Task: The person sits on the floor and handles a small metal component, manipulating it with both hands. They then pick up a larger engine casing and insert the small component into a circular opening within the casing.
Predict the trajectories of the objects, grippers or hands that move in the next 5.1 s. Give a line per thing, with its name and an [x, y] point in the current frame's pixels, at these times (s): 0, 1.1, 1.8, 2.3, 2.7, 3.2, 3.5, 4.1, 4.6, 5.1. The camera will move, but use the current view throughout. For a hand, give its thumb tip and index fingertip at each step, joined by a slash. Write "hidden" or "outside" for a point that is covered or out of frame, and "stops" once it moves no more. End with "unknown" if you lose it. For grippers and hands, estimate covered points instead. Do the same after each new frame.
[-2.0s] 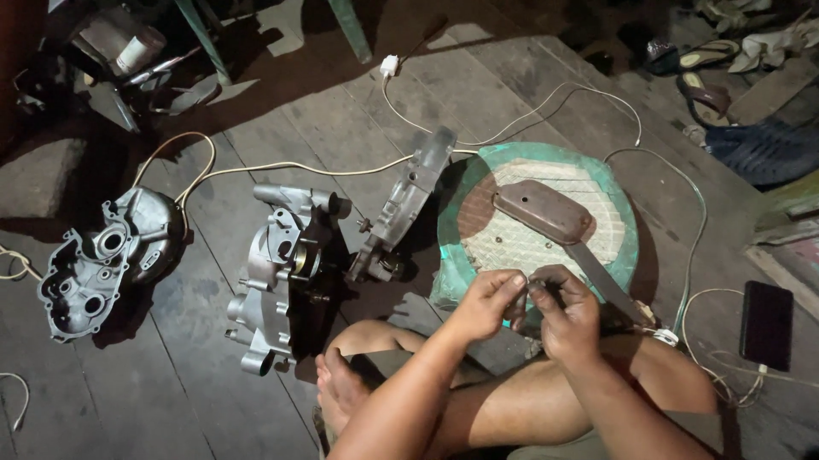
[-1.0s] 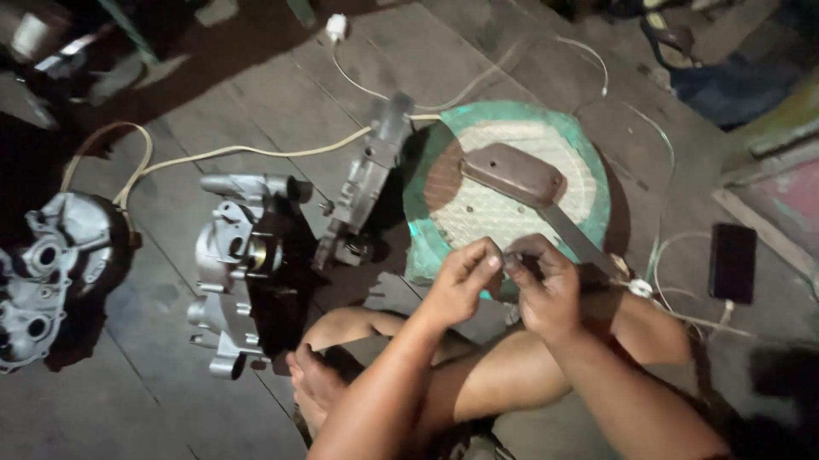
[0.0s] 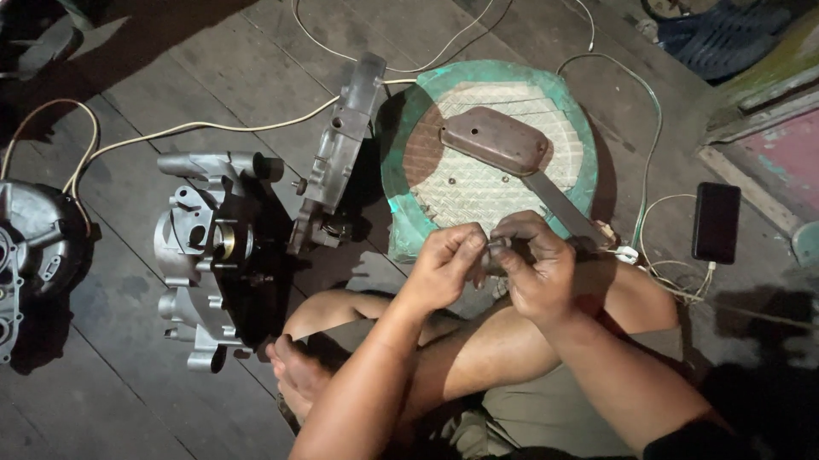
small metal bolt: [490, 245] [489, 246] [464, 306] [393, 424] [393, 430] [480, 292] [476, 223] [478, 223] [485, 233] [493, 243]
left hand: [481, 236]/[480, 265] [482, 245]/[484, 263] [465, 304]/[473, 306] [395, 437]/[400, 427] [393, 440]/[399, 431] [485, 294]/[486, 292] [479, 226]/[483, 226] [475, 226]/[477, 228] [479, 231]/[483, 233] [491, 246]/[491, 242]
right hand: [490, 250]/[494, 239] [486, 267]/[485, 226] [470, 330]/[452, 302] [416, 446]/[390, 431] outside/[393, 427] [478, 371]/[471, 269] [457, 278]/[475, 200] [454, 274]/[472, 198] [499, 240]/[484, 217] [509, 244]/[495, 234]

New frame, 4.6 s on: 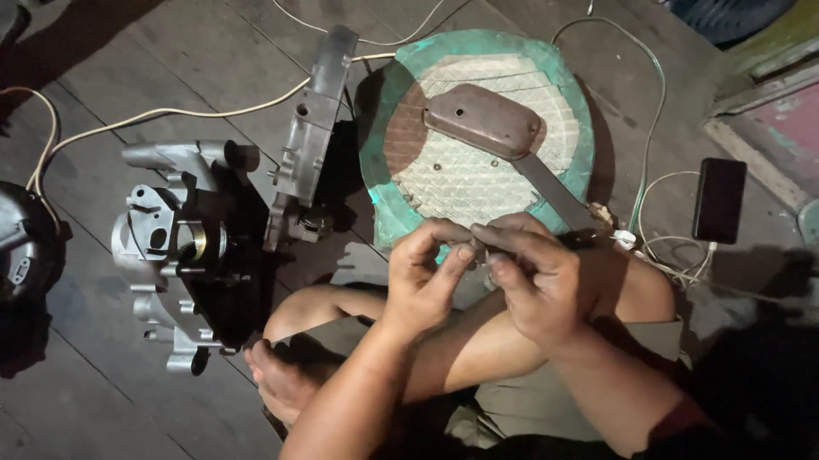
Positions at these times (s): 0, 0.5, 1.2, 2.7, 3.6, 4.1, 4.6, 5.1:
small metal bolt: [477, 250] [486, 260] [486, 265] [478, 245] [478, 240] [483, 237] [493, 239] [486, 235]
left hand: [471, 249]/[475, 250] [484, 267]/[484, 259] [487, 267]/[486, 269] [434, 233]/[474, 255] [480, 247]/[480, 242] [484, 245]/[482, 238] [490, 246]/[491, 236] [484, 243]/[484, 240]
right hand: [493, 259]/[477, 231] [503, 261]/[488, 246] [493, 265]/[493, 250] [477, 256]/[484, 240] [485, 254]/[491, 238] [489, 250]/[486, 241] stops

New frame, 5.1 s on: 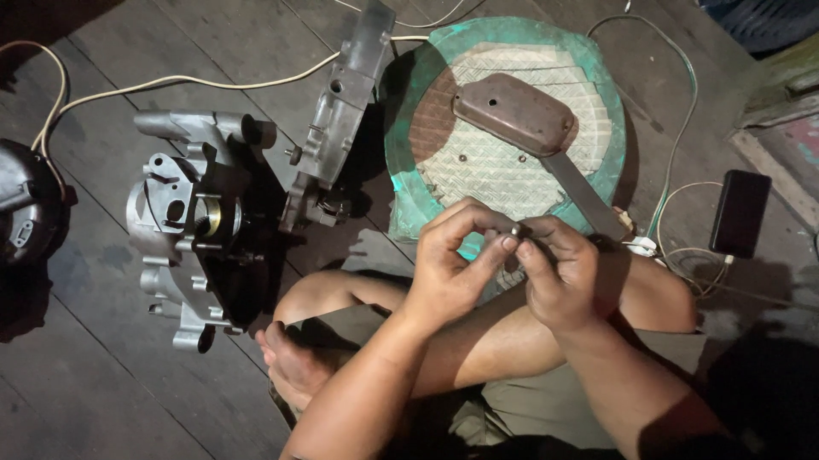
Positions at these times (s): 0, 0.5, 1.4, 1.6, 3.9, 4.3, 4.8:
small metal bolt: [516, 231] [512, 231] [402, 186] [203, 220] hidden hidden hidden
large silver engine casing with arm: [196, 222] [196, 222] [196, 222] [196, 222] [203, 296] [409, 246] [469, 182]
rusty brown metal cover: [514, 114] [514, 114] [514, 114] [514, 114] [632, 174] [701, 220] [701, 220]
left hand: [518, 239]/[518, 235] [515, 236]/[511, 234] [404, 194]/[415, 189] [216, 195]/[213, 189] [40, 298]/[77, 276] [381, 181]/[401, 196] [469, 116]/[481, 127]
right hand: [518, 244]/[510, 241] [515, 242]/[516, 243] [530, 191]/[534, 179] [532, 183]/[536, 168] [609, 184]/[644, 173] [551, 351]/[598, 284] [475, 294]/[565, 215]

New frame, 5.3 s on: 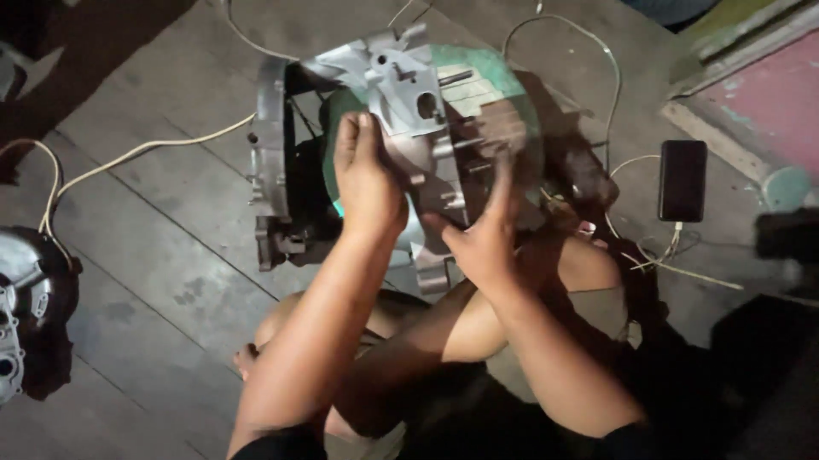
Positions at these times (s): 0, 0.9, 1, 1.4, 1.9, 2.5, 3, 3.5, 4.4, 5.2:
small metal bolt: hidden hidden hidden hidden hidden hidden hidden hidden [514, 148] [495, 166]
large silver engine casing with arm: [409, 147] [435, 149] [436, 149] [436, 156] [450, 166] [450, 175] [447, 178] [438, 166] [438, 166] [449, 184]
left hand: [362, 115]/[375, 130] [357, 191]/[364, 183] [363, 193]/[373, 186] [356, 197]/[370, 204] [366, 192]/[372, 194] [352, 189]/[374, 199] [329, 180]/[352, 196] [423, 265]/[432, 261] [462, 288]/[458, 270] [425, 165]/[417, 160]
right hand: [420, 221]/[492, 155] [442, 177]/[496, 97] [441, 176]/[493, 99] [466, 177]/[524, 105] [470, 196]/[527, 128] [499, 190]/[569, 152] [480, 221]/[533, 177] [447, 279]/[456, 245] [518, 148]/[525, 139] [506, 166]/[508, 153]

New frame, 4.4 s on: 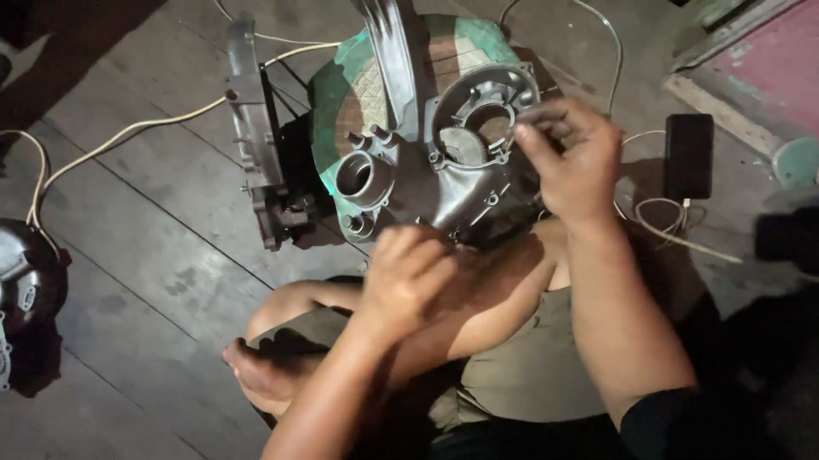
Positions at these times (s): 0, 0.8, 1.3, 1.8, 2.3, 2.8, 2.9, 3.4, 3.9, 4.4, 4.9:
small metal bolt: [514, 128] [494, 148] [490, 155] [491, 157] [494, 157] [493, 153] [493, 155] [486, 157] [492, 153] [482, 155] [485, 155]
large silver engine casing with arm: [433, 153] [445, 170] [444, 176] [413, 151] stops
left hand: [462, 280]/[457, 261] [418, 151]/[409, 146] [425, 150]/[416, 149] [328, 174]/[329, 167] [479, 202]/[468, 171] [488, 167]/[484, 160] [487, 167]/[483, 162] [476, 172]/[476, 165] [478, 167]/[476, 144] [465, 165]/[468, 152] [472, 166]/[462, 157]
right hand: [519, 128]/[526, 117] [506, 148]/[508, 134] [501, 162]/[506, 148] [493, 162]/[494, 158] [498, 163]/[500, 136] [506, 148]/[501, 142] [502, 152]/[499, 147] [491, 157]/[491, 151] [504, 160]/[499, 152] [490, 170]/[491, 159] [497, 172]/[490, 155]

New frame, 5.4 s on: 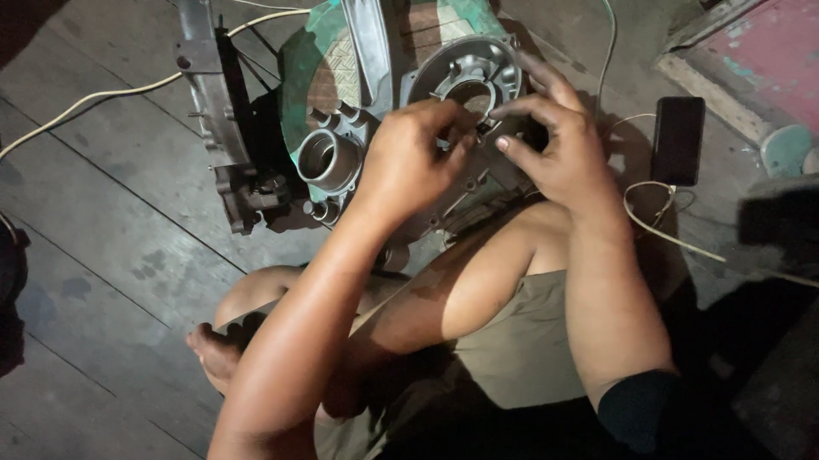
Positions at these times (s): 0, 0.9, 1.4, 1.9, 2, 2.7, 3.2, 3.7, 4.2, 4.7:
left hand: [466, 144]/[465, 132] [473, 148]/[461, 121] [460, 148]/[465, 127] [476, 145]/[461, 124] [476, 146]/[466, 128] [474, 146]/[474, 130] [487, 145]/[468, 128] [489, 143]/[469, 129] stops
right hand: [502, 148]/[496, 123] [493, 146]/[491, 122] [499, 146]/[490, 118] [496, 146]/[493, 119] [499, 146]/[492, 119] [502, 146]/[495, 117] [496, 147]/[496, 118] [519, 126]/[529, 68] [519, 128]/[521, 72] [529, 121]/[551, 49]

